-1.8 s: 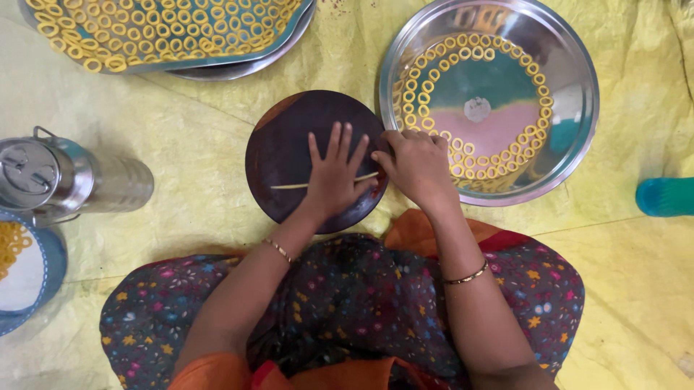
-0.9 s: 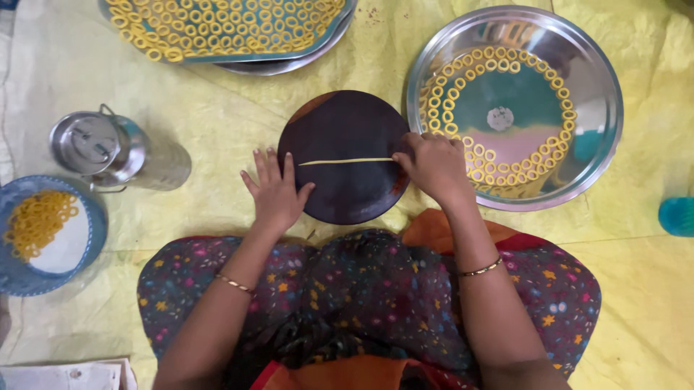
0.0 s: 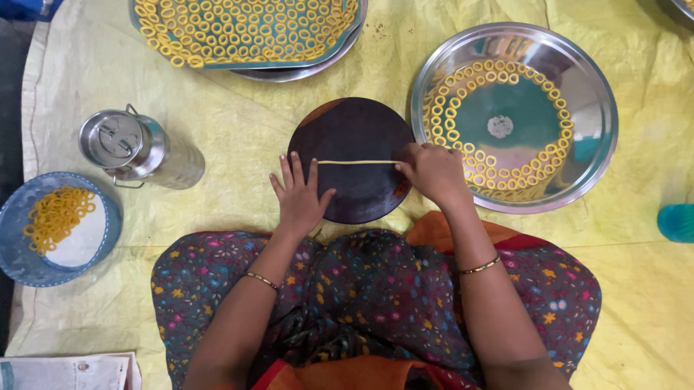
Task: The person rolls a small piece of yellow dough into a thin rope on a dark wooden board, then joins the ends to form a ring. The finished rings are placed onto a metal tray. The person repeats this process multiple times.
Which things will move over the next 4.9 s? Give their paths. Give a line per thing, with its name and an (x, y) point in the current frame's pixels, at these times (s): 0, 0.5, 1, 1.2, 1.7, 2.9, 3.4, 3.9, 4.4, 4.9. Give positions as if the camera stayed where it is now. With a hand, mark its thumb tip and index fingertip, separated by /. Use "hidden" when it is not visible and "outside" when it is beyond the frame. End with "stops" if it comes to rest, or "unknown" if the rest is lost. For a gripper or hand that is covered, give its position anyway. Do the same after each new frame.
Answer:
thin yellow dough rope: (356, 163) (356, 159) (355, 164) (351, 165) (353, 161) (353, 176) (355, 162) (351, 169) (349, 175) (349, 164)
left hand: (333, 191)/(313, 159) (334, 184)/(315, 150) (336, 187)/(320, 153) (341, 198)/(325, 163) (342, 189)/(321, 155) (347, 207)/(324, 171) (336, 179)/(309, 147) (334, 197)/(312, 164) (334, 206)/(310, 171) (345, 195)/(322, 161)

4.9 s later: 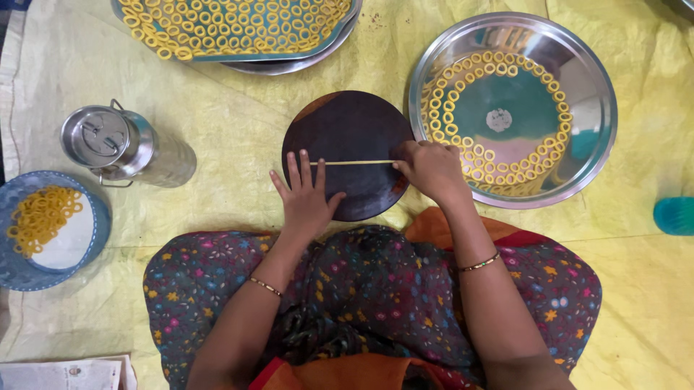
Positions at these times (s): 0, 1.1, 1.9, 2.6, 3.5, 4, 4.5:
left hand: (343, 194)/(320, 159) (360, 195)/(340, 156) (367, 209)/(346, 169) (374, 205)/(357, 167) (377, 177)/(355, 142) (379, 204)/(358, 167) (378, 198)/(358, 159)

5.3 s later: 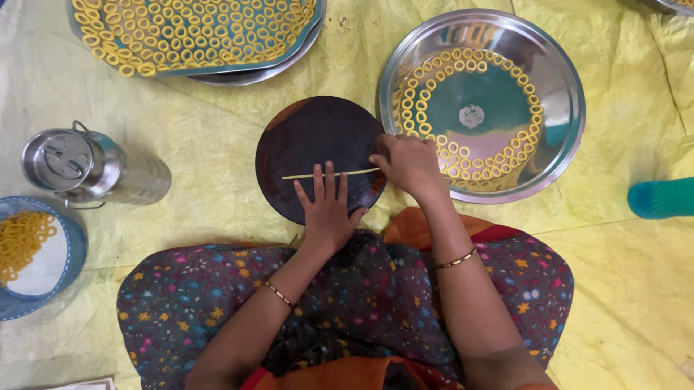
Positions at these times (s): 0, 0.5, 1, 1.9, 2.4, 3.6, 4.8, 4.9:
left hand: (363, 210)/(342, 173) (363, 197)/(343, 160) (369, 185)/(348, 149) (381, 212)/(362, 174) (385, 197)/(368, 158) (388, 201)/(389, 158) (386, 143)/(377, 107) (383, 131)/(368, 94)
right hand: (371, 159)/(381, 147) (372, 159)/(381, 149) (372, 159)/(381, 149) (372, 159)/(381, 148) (375, 158)/(382, 147) (384, 138)/(393, 122) (379, 141)/(388, 128) (377, 140)/(387, 128)

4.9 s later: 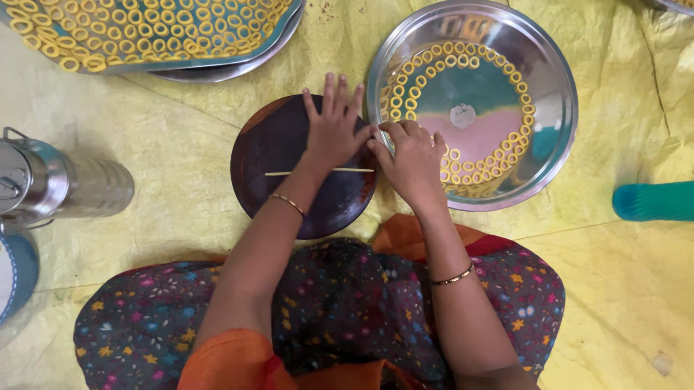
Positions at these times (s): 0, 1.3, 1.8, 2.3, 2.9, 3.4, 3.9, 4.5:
thin yellow dough rope: (319, 170) (321, 200) (316, 164) (319, 180) (315, 163) (318, 185) (314, 167) (317, 196)
left hand: (375, 127)/(359, 85) (349, 214)/(349, 169) (338, 123)/(316, 79) (355, 191)/(351, 145) (350, 119)/(329, 77) (370, 197)/(364, 149) (360, 139)/(342, 96) (360, 217)/(356, 171)
right hand: (371, 142)/(382, 128) (365, 156)/(377, 141) (365, 158)/(377, 143) (365, 158)/(375, 144) (368, 153)/(380, 136) (368, 155)/(378, 140) stops

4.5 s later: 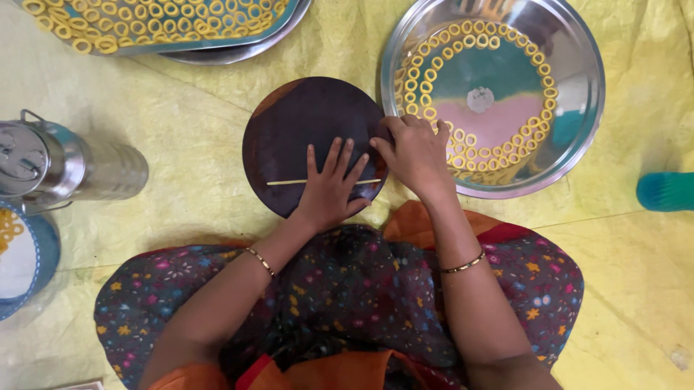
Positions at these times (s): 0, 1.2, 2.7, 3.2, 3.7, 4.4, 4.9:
thin yellow dough rope: (324, 181) (318, 179) (316, 157) (318, 173) (315, 157) (318, 148) (323, 179)
left hand: (368, 202)/(364, 155) (314, 189)/(312, 140) (318, 139)/(304, 91) (322, 185)/(316, 137) (362, 157)/(354, 107) (363, 129)/(345, 83) (381, 191)/(378, 142)

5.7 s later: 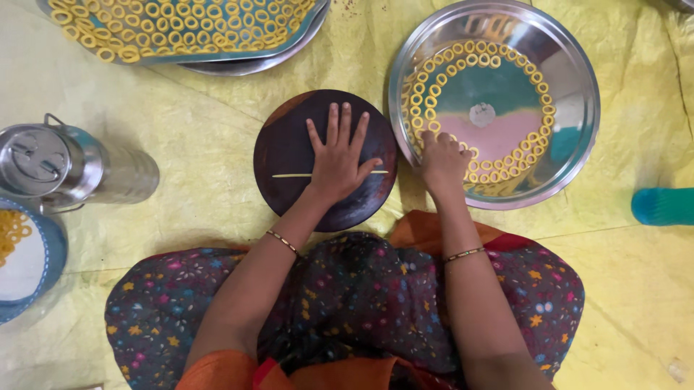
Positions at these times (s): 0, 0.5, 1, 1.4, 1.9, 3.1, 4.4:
thin yellow dough rope: (330, 173) (332, 163) (335, 178) (340, 157) (343, 179) (342, 147) (338, 175)
round steel tray of dough rings: (494, 104) (513, 92) (524, 90) stops
left hand: (381, 160)/(364, 113) (400, 149)/(386, 107) (403, 210)/(410, 166) (392, 124)/(385, 84) (391, 197)/(393, 154) (363, 119)/(347, 76) (335, 198)/(335, 152)
right hand: (419, 162)/(426, 139) (424, 136)/(442, 114) (413, 136)/(427, 118) (408, 145)/(424, 126) (405, 147)/(417, 128) (398, 154)/(410, 131) (396, 155)/(408, 136)

